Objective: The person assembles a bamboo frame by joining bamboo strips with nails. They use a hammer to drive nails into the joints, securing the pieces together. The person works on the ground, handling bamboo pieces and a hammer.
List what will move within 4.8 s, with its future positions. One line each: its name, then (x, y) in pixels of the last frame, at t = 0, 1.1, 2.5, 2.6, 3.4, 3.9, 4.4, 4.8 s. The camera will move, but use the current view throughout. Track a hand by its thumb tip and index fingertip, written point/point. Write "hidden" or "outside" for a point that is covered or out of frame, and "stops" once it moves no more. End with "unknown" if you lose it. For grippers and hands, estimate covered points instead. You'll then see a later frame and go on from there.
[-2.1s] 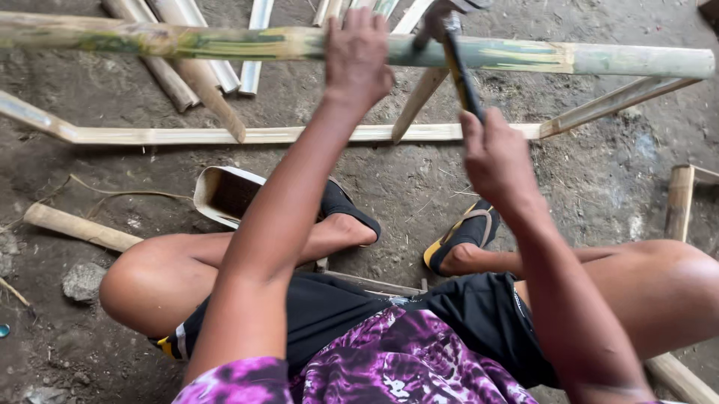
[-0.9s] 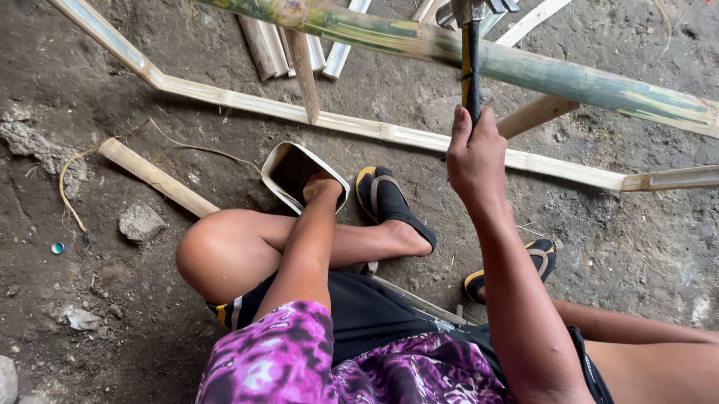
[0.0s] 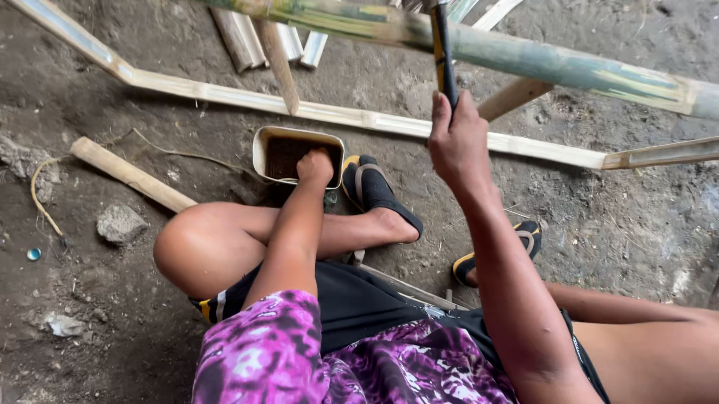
claw hammer with yellow and black handle: (444, 56) (615, 99) outside outside outside (649, 97) (643, 127) (697, 121)
ladder-like bamboo frame: (388, 76) (490, 94) (485, 79) (480, 84) (483, 89) (477, 89) (464, 88) (575, 131)
white plastic nail container: (298, 158) (525, 179) stops
left hand: (322, 166)/(321, 165) (573, 35)/(567, 38) (524, 91)/(516, 51) (488, 60)/(497, 56) (490, 51)/(496, 58) (490, 57)/(495, 54) (352, 9)/(331, 25) (553, 89)/(555, 80)
right hand: (441, 100)/(443, 115) (606, 127)/(586, 149) outside/(705, 182) outside outside/(707, 154) (638, 150)/(627, 165) (626, 179)/(608, 196) (676, 162)/(644, 180)

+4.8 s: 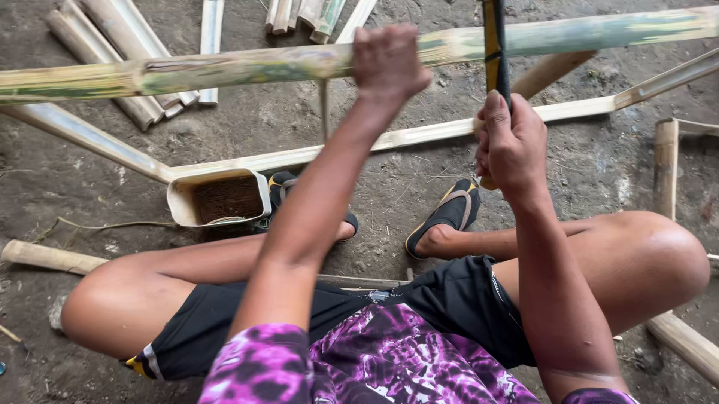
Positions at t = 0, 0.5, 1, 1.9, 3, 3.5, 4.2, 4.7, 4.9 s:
claw hammer with yellow and black handle: (495, 56) (499, 99) (421, 148) (371, 88) (380, 71) (366, 79) (422, 119) (418, 61) (476, 21)
ladder-like bamboo frame: (416, 95) (456, 91) (451, 94) (442, 95) (419, 101) (422, 99) (443, 98) (449, 98) (449, 100)
left hand: (406, 60)/(403, 51) (377, 80)/(360, 50) (359, 79)/(352, 47) (364, 97)/(361, 63) (248, 203)/(244, 202) (290, 124)/(289, 120) (368, 48)/(367, 53) (371, 63)/(369, 67) (370, 66)/(367, 67)
right hand: (493, 98)/(483, 121) (476, 141)/(476, 146) (416, 157)/(408, 162) (338, 105)/(352, 95) (353, 103)/(374, 96) (334, 110)/(356, 105) (442, 176)/(433, 170) (453, 120)/(464, 132) (490, 72)/(485, 95)

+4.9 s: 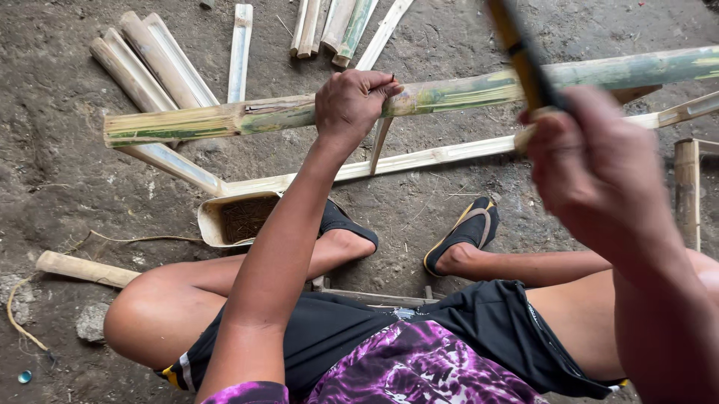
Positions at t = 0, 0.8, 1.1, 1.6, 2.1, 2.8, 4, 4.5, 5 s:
claw hammer with yellow and black handle: (521, 56) (471, 98) (450, 165) (417, 118) (421, 144) (460, 198) (658, 54) (650, 55) (529, 77)
ladder-like bamboo frame: (477, 118) (473, 115) (480, 123) (471, 151) (468, 160) (467, 149) (483, 122) (473, 122) (474, 116)
small nail: (393, 79) (397, 83) (415, 157) stops
left hand: (399, 85)/(395, 86) (402, 96)/(394, 89) (404, 137)/(381, 115) (411, 194)/(387, 151) (410, 192)/(390, 152) (402, 196)/(387, 149) (402, 140)/(361, 118) (397, 136)/(367, 114) (403, 130)/(357, 112)
right hand: (536, 106)/(527, 123) (517, 152)/(521, 171) (471, 201)/(484, 216) (392, 188)/(409, 155) (414, 211)/(421, 188) (443, 235)/(444, 245) (602, 143)/(579, 148) (571, 131)/(553, 154) (505, 110)/(506, 130)

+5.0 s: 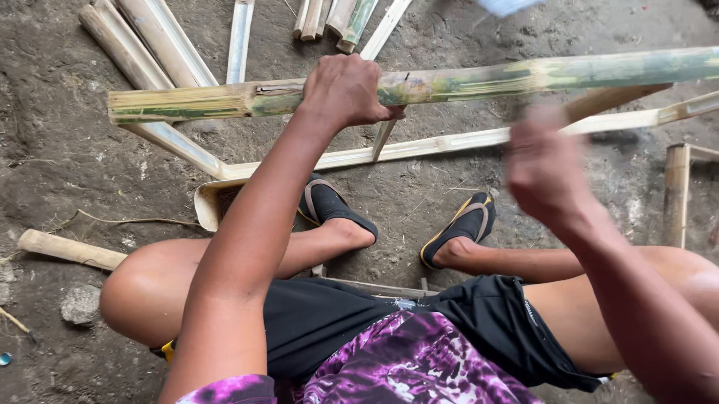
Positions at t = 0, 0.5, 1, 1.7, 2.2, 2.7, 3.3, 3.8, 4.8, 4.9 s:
claw hammer with yellow and black handle: (540, 69) (468, 80) (444, 76) (398, 80) (408, 75) (443, 81) (475, 74) (521, 55) (484, 63) (535, 49)
ladder-like bamboo frame: (477, 110) (479, 109) (477, 109) (460, 101) (460, 101) (490, 101) (486, 101) stops
small nail: hidden hidden hidden hidden hidden hidden (408, 45) (414, 52) (408, 67) (408, 67)
left hand: (404, 119)/(358, 98) (399, 122)/(358, 98) (389, 100)/(346, 30) (277, 197)/(276, 194) (254, 197)/(244, 189) (400, 37)/(396, 29) (412, 53)/(404, 55) (410, 54)/(409, 57) (348, 70)/(348, 78) (346, 70)/(350, 77)
right hand: (513, 101)/(513, 123) (492, 135)/(504, 151) (455, 115)/(464, 141) (399, 123)/(409, 142) (422, 115)/(426, 135) (444, 117)/(446, 139) (487, 127)/(482, 149) (528, 100)/(528, 128) (513, 113)/(530, 129) (550, 106)/(563, 121)

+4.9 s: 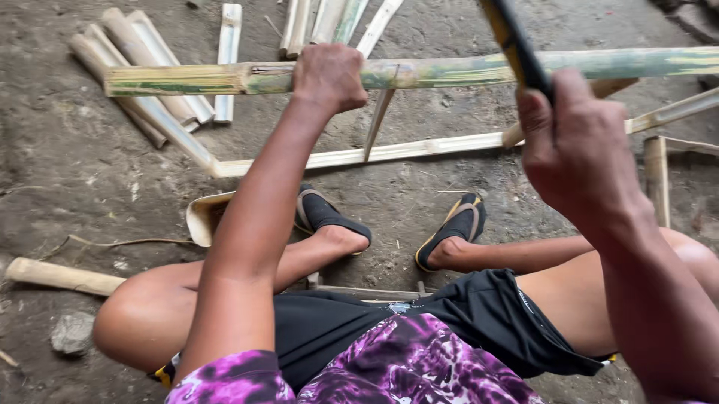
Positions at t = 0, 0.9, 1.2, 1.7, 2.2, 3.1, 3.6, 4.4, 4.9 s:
claw hammer with yellow and black handle: (515, 45) (576, 43) (461, 69) (445, 149) (437, 205) stops
ladder-like bamboo frame: (466, 103) (467, 104) (467, 95) (464, 99) (463, 108) (492, 106) (676, 127) outside outside
left hand: (336, 81)/(340, 87) (344, 79)/(344, 87) (343, 73)/(344, 81) (346, 76)/(344, 76) (373, 103)/(349, 63) (207, 130)/(214, 141) (403, 143)/(398, 141) (606, 187)/(589, 160) (556, 199)/(554, 201)
right hand: (533, 96)/(546, 110) (558, 100)/(541, 132) (486, 117)/(498, 136) (461, 179)/(471, 182) (477, 119)/(469, 119) (588, 69)/(581, 84) outside/(710, 179) outside (669, 228)/(708, 244)

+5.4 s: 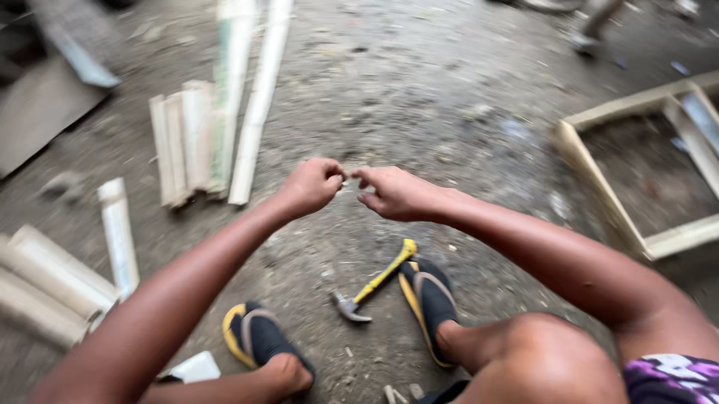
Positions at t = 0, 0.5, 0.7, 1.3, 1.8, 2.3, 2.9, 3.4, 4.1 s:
long green bamboo strip: (225, 84) (225, 84) (225, 84) (219, 130) (217, 123) (244, 115) (231, 124) (260, 129) (242, 159)
long pale bamboo strip: (239, 73) (239, 73) (239, 73) (239, 73) (239, 73) (239, 73) (235, 159) (260, 136) (254, 152)
left hand: (336, 179)/(339, 178) (224, 233)/(228, 228) (217, 229)/(201, 223) (222, 218)/(230, 230) (224, 214)/(227, 218) (238, 212)/(236, 211) (241, 235)/(243, 231) (265, 213)/(285, 213) (250, 237)/(266, 245)
right hand: (361, 199)/(355, 179) (234, 226)/(235, 226) (219, 218)/(217, 214) (226, 215)/(238, 214) (233, 208)/(238, 207) (255, 197)/(250, 205) (244, 217)/(237, 210) (246, 222)/(262, 215) (259, 246)/(282, 254)

